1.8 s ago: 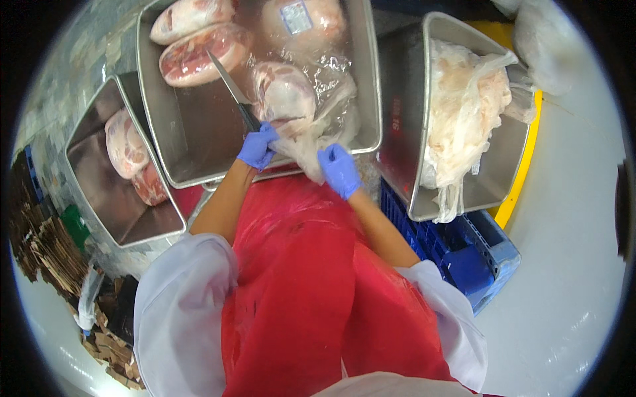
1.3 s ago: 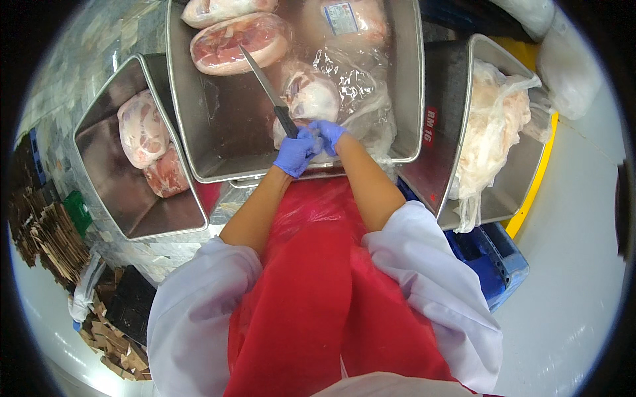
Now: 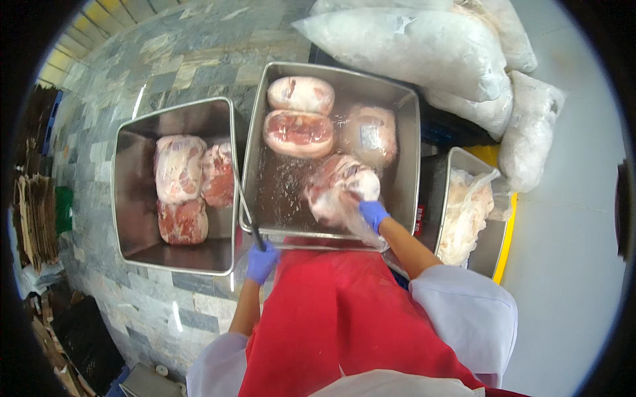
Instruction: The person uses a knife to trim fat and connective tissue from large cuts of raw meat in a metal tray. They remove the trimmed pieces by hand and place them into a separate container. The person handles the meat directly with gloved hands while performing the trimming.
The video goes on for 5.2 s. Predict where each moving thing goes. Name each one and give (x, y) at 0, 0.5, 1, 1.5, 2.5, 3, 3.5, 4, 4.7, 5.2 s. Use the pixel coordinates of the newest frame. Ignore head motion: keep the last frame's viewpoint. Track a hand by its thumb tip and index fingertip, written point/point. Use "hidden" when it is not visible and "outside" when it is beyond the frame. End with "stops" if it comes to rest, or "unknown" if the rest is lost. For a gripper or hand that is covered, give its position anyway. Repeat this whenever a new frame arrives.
black-handled knife: (245, 206) (294, 176) (475, 48) (485, 32) stops
clear plastic meat wrapper: (360, 220) (361, 209) (351, 206) (361, 203) (380, 243) (384, 242) (372, 234) (363, 228) (343, 235) (362, 246)
large irregular cut of raw pork: (341, 189) (332, 193) (313, 192) (320, 195) (357, 200) (359, 201) (351, 198) (348, 192) (318, 192) (325, 200)
left hand: (278, 248)/(270, 252) (276, 208)/(268, 193) (441, 56)/(440, 35) (465, 33)/(455, 16) (349, 230)/(335, 203) (370, 227)/(355, 212) (380, 211)/(382, 200) (367, 205)/(370, 200) (344, 207)/(345, 208) (370, 221)/(368, 219)
right hand: (355, 204)/(355, 206) (344, 227)/(345, 226) (332, 223)/(328, 228) (331, 222)/(324, 224) (384, 224)/(382, 228) (385, 229)/(386, 229) (368, 216)/(368, 216) (362, 205)/(358, 203) (336, 213)/(333, 211) (360, 223)/(355, 217)

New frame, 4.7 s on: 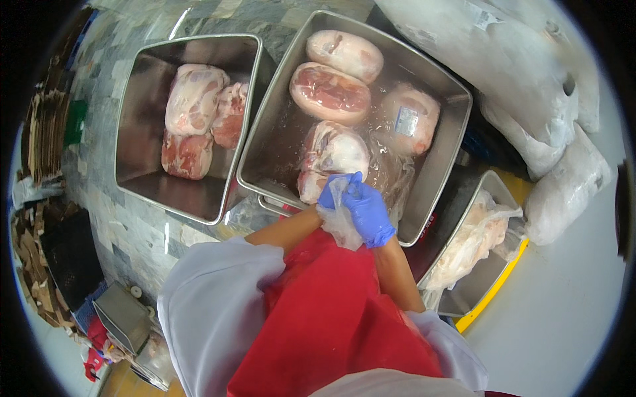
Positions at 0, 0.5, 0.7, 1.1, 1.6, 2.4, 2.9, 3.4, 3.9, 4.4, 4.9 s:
clear plastic meat wrapper: (342, 218) (359, 232) (357, 245) (369, 238) (361, 227) (413, 116) (490, 269) (498, 305) (477, 299) (467, 304) (425, 234)
large irregular cut of raw pork: (334, 159) (339, 169) (349, 172) (362, 178) (355, 182) (316, 143) (316, 143) (316, 143) (316, 143) (316, 143) (311, 159)
left hand: (354, 188)/(355, 189) (377, 209)/(375, 207) (371, 237)/(375, 231) (378, 222)/(378, 219) (377, 196)/(373, 210) (422, 104)/(421, 98) (510, 208)/(530, 192) (386, 193)/(385, 188) (526, 281)/(529, 272) (510, 296)/(514, 266) (286, 151)/(279, 145)
right hand: (341, 195)/(340, 192) (365, 211)/(361, 203) (363, 239)/(362, 228) (373, 243)/(377, 245) (380, 220)/(378, 219) (504, 142)/(500, 141) (529, 309)/(532, 308) (526, 373)/(534, 361) (508, 316)/(512, 307) (508, 308)/(510, 300) (473, 273)/(473, 274)

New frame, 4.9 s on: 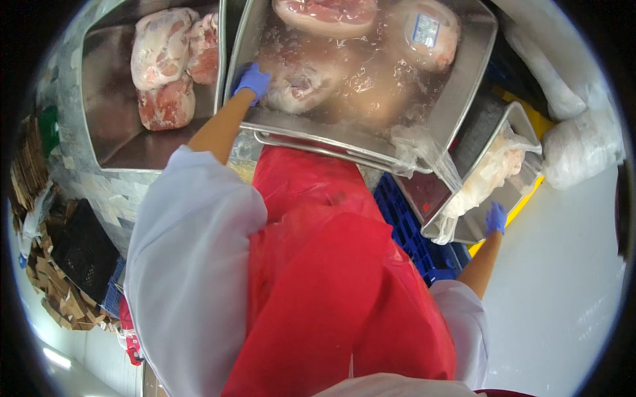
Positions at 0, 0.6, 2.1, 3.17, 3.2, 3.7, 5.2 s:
large irregular cut of raw pork: (301, 77) (314, 86) (315, 102) (337, 102) (339, 101) (400, 21) (398, 34)
left hand: (270, 74)/(261, 70) (302, 73)/(288, 75) (276, 68)/(288, 73) (327, 62)/(324, 56) (327, 60)/(326, 55) outside/(381, 1) (371, 4)/outside
right hand: (489, 197)/(489, 198) (365, 91)/(374, 97) (366, 86)/(356, 88) (372, 83)/(361, 87) (374, 84)/(363, 88) outside/(443, 7) (440, 39)/(450, 46)

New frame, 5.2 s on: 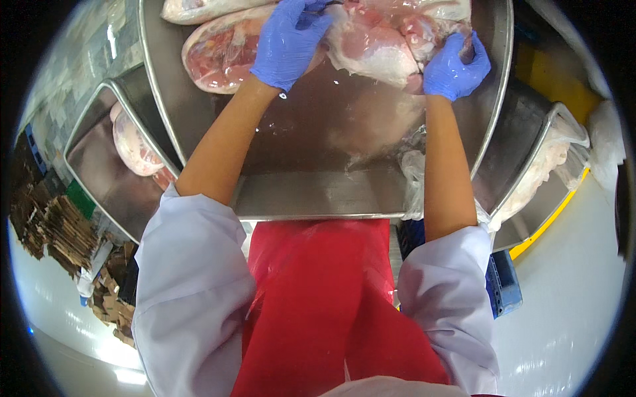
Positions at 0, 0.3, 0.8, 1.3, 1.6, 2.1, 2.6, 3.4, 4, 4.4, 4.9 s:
large irregular cut of raw pork: (393, 35) (395, 29) (394, 29) (401, 27) (404, 25) (411, 30) (408, 21) (390, 8) (403, 3) outside (441, 1)
left hand: (332, 16)/outside (340, 1)/outside (329, 5)/outside (328, 24)/(327, 14) (346, 13)/outside (364, 47)/(363, 32) (342, 31)/(322, 8) (380, 52)/(353, 21) (466, 89)/(462, 42) (416, 66)/(420, 40) (505, 40)/(516, 16)
right hand: (454, 33)/(471, 38) (456, 34)/(473, 39) (457, 33)/(473, 37) (458, 36)/(473, 38) (461, 37)/(475, 40) (469, 37)/(479, 39) (475, 40)/(483, 42) (507, 35)/(501, 38) (492, 27)/(502, 16) (398, 86)/(413, 77) (458, 116)/(488, 109)

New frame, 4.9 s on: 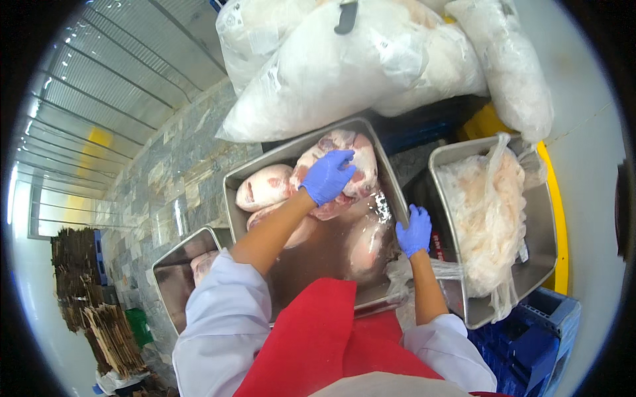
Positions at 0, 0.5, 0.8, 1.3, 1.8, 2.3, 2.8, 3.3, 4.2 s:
black-handled knife: (349, 9) (351, 1) (332, 62) (296, 201) (308, 202) (342, 192) (322, 171) (314, 182) (299, 204)
large irregular cut of raw pork: (340, 171) (333, 176) (333, 176) (333, 176) (333, 176) (333, 176) (338, 179) (330, 185) (331, 203)
left hand: (352, 167)/(351, 152) (358, 22)/(332, 20) (332, 15)/(313, 14) (266, 222)/(279, 200) (288, 215)/(301, 200) (325, 207)/(336, 191) (315, 181)/(314, 171) (321, 146)/(312, 147) (281, 220)/(281, 210)
right hand: (400, 224)/(414, 205) (394, 240)/(411, 210) (392, 237)/(411, 208) (398, 236)/(417, 206) (402, 233)/(421, 205) (399, 236)/(419, 209) (363, 202)/(379, 185) (345, 164)/(362, 148) (352, 178)/(366, 172)

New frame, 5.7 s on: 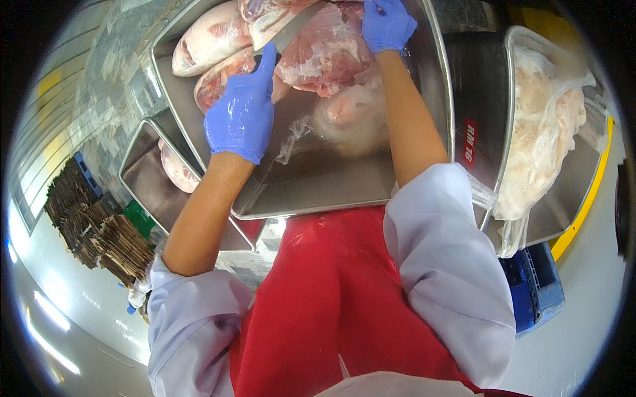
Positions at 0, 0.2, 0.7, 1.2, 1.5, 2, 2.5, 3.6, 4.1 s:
black-handled knife: (281, 42) (281, 43) (287, 47) (284, 21) (282, 26) (286, 34) (292, 30) (283, 24) (284, 26)
large irregular cut of raw pork: (314, 42) (313, 42) (315, 40) (318, 37) (311, 38) (311, 38) (315, 30) stops
left hand: (260, 86)/(273, 52) (261, 90)/(269, 56) (274, 88)/(276, 61) (261, 53)/(273, 27) (259, 61)/(269, 34) (266, 70)/(270, 44) (274, 68)/(274, 42) (260, 57)/(266, 30) (260, 65)/(268, 32)
right hand: outside/(373, 1) outside/(372, 2) outside/(381, 0) outside outside/(375, 1) outside/(381, 0) outside outside outside

